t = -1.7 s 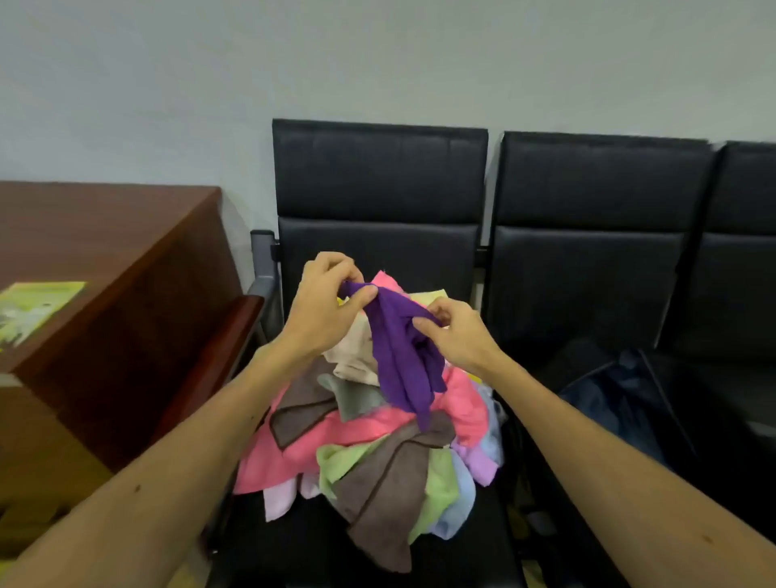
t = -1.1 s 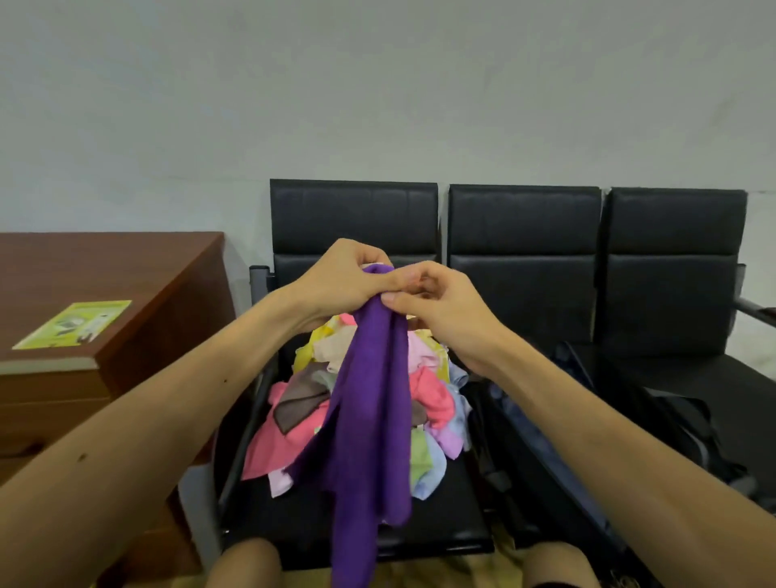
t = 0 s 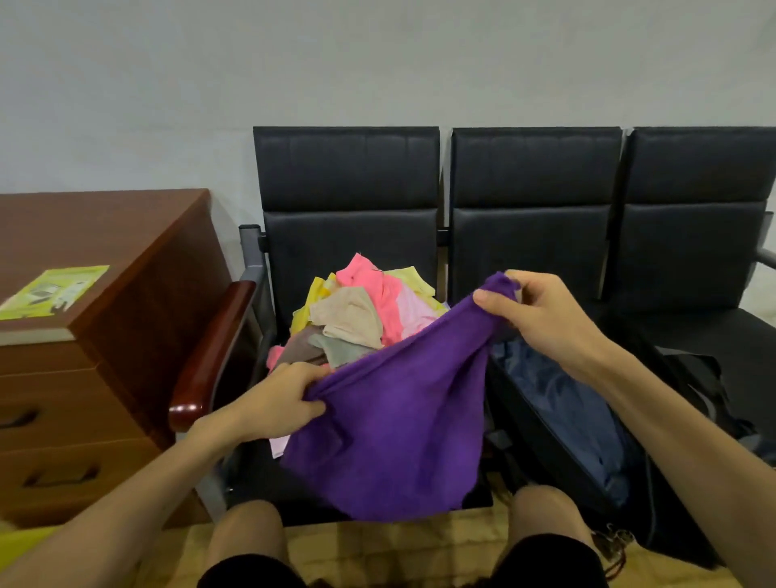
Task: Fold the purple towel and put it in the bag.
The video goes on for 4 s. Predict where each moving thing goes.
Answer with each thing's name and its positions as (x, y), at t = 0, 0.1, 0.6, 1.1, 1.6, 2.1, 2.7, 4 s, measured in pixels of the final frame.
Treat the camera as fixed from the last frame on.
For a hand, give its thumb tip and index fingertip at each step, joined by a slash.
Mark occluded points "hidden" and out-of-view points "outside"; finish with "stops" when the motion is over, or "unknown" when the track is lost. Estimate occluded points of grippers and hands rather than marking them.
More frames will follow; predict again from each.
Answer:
purple towel: (400, 418) (411, 409) (413, 421) (412, 460) (409, 462) (406, 454) (404, 460) (424, 442)
left hand: (322, 406)/(341, 401) (308, 403)/(330, 405) (311, 364)/(324, 374) (399, 382)/(401, 396) (437, 406)/(434, 393) (406, 388)/(412, 392) (363, 388)/(358, 415) (345, 383)/(396, 400)
right hand: (469, 291)/(481, 305) (482, 302)/(491, 319) (496, 335)/(505, 366) (430, 389)/(446, 429) (439, 360)/(404, 405) (429, 426)/(446, 418) (435, 434)/(445, 399) (437, 391)/(420, 390)

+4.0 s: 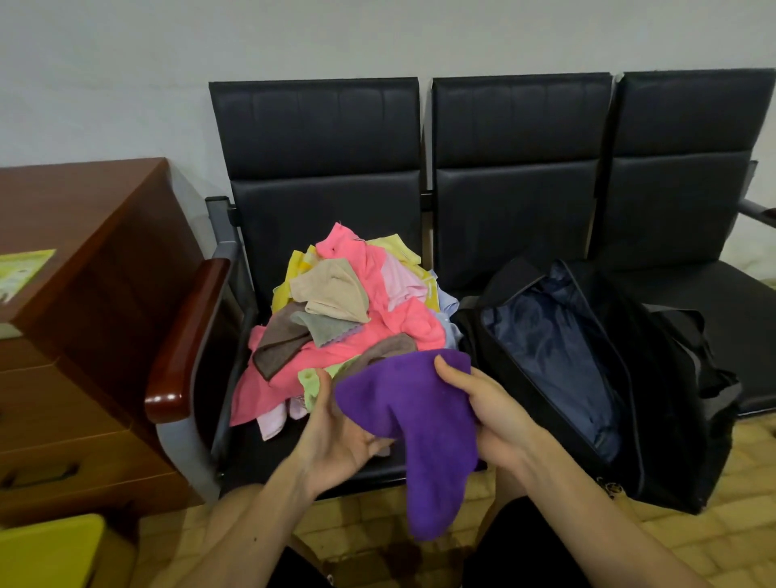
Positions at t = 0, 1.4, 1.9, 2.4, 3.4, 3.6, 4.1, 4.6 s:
purple towel: (418, 418) (446, 313) (430, 347) (411, 400) (425, 385) (430, 390) (417, 401) (490, 409)
left hand: (331, 361)/(387, 375) (372, 288)/(381, 263) (375, 296)/(389, 292) (361, 331)/(383, 348) (386, 381)/(384, 363) (365, 380)/(372, 382) (375, 373)/(392, 371) (463, 416)/(459, 392)
right hand: (430, 366)/(412, 366) (498, 277)/(490, 246) (503, 302)/(473, 309) (444, 385)/(433, 371) (491, 382)/(481, 366) (498, 390)/(498, 387) (448, 400)/(449, 387) (521, 391)/(532, 385)

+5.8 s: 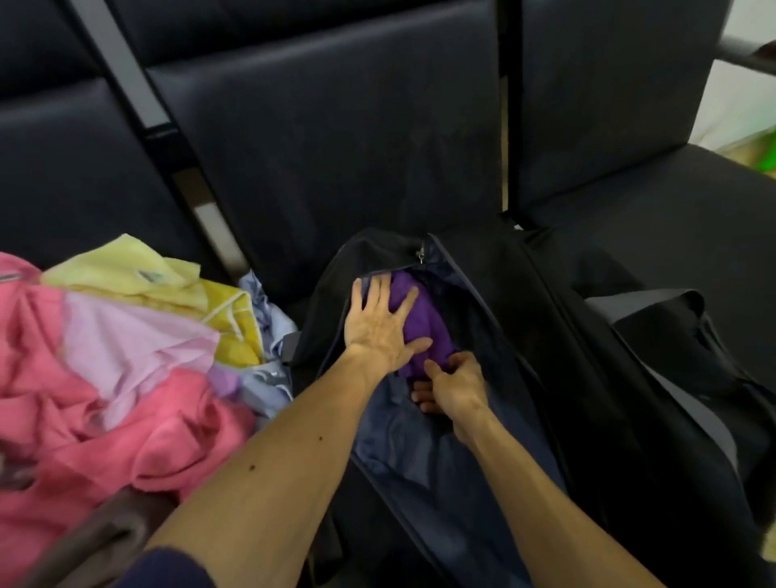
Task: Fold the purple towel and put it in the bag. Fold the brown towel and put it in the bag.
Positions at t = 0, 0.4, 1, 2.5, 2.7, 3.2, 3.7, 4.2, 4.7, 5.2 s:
purple towel: (422, 325) (410, 329) (361, 412) stops
brown towel: (97, 539) (97, 539) (97, 539) outside outside outside outside outside outside outside
left hand: (426, 334)/(413, 285) (409, 357)/(413, 350) outside unknown
right hand: (430, 360)/(440, 359) (406, 395)/(419, 384) outside unknown

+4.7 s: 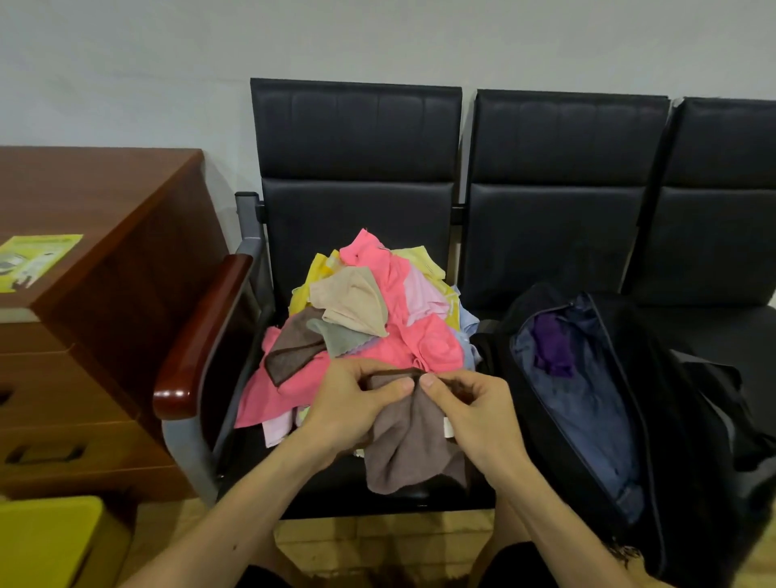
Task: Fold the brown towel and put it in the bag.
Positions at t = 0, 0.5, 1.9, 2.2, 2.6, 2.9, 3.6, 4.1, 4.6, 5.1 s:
brown towel: (410, 436) (409, 422) (393, 432) (407, 445) (419, 469) (398, 454) (419, 454) (438, 388) (436, 421) (453, 425)
left hand: (406, 383)/(413, 375) (422, 398)/(416, 380) (348, 339)/(363, 336) (341, 330)/(349, 317) (394, 415)/(401, 416) (362, 385)/(377, 383) (378, 417)/(394, 388) (347, 337)/(365, 358) (366, 348)/(379, 365) (415, 415)/(426, 394)
right hand: (424, 377)/(419, 385) (432, 369)/(394, 386) (438, 393)/(428, 379) (433, 389)/(424, 370) (445, 370)/(428, 369) (427, 435)/(418, 402) (451, 422)/(442, 375) (512, 332)/(492, 320) (528, 352)/(466, 358) (482, 391)/(470, 374)

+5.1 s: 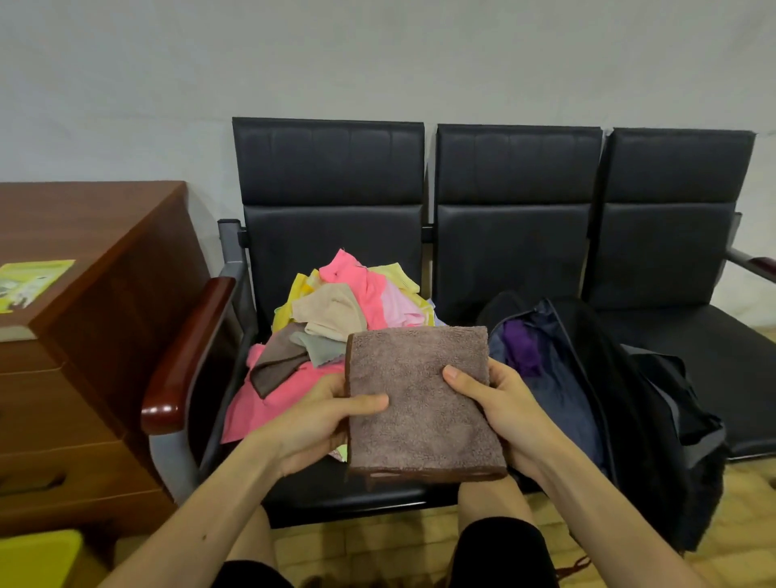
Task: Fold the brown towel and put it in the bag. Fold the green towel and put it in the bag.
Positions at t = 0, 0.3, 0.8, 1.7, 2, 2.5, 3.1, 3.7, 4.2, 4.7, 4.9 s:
brown towel: (422, 402) (410, 436) (438, 430) (434, 429) (471, 421) (529, 405) (527, 344) stops
light green towel: (341, 452) (341, 452) (341, 452) (341, 452) (341, 452) (341, 452) (341, 452) (341, 452) (341, 452) (350, 388) (341, 384)
left hand: (389, 394)/(400, 381) (383, 425)/(389, 410) (390, 421)/(414, 409) (421, 398)/(411, 358) (463, 411)/(453, 403) (522, 402)/(522, 384) (528, 355)/(518, 330) (525, 344)/(524, 335) (408, 424)/(406, 425) (355, 492)/(360, 474) (364, 458)/(361, 460)
right hand: (445, 370)/(436, 360) (432, 445)/(432, 404) (479, 426)/(463, 407) (440, 468)/(441, 433) (469, 450)/(478, 422) (521, 425)/(543, 399) (523, 358)/(539, 343) (529, 363)/(544, 353) (429, 421)/(428, 415) (395, 438)/(394, 418) (398, 433)/(409, 406)

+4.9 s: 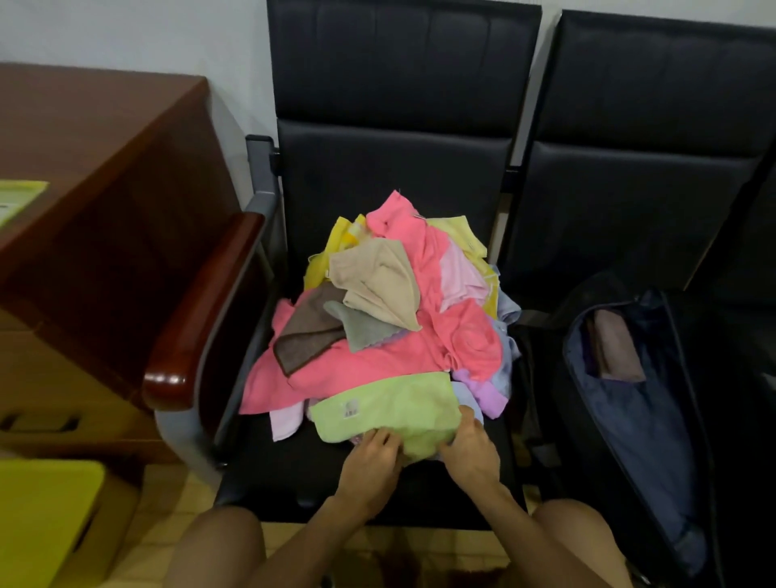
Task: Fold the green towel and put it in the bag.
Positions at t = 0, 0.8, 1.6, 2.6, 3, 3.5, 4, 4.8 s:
light green towel: (390, 413) (420, 351) (439, 485) (444, 486) (438, 499) (426, 540) (418, 513) (441, 504)
left hand: (401, 460)/(397, 461) (368, 256)/(356, 280) (368, 419)/(382, 425) (361, 416)/(369, 423) (428, 452)/(429, 463) (470, 506)/(472, 502) (435, 487)/(449, 489) (400, 495)/(412, 502)
right hand: (444, 438)/(460, 403) (526, 283)/(534, 303) (503, 504)/(499, 451) (558, 441)/(583, 498) (510, 469)/(503, 509) (489, 471)/(434, 507) (455, 525)/(463, 508) (504, 485)/(467, 493)

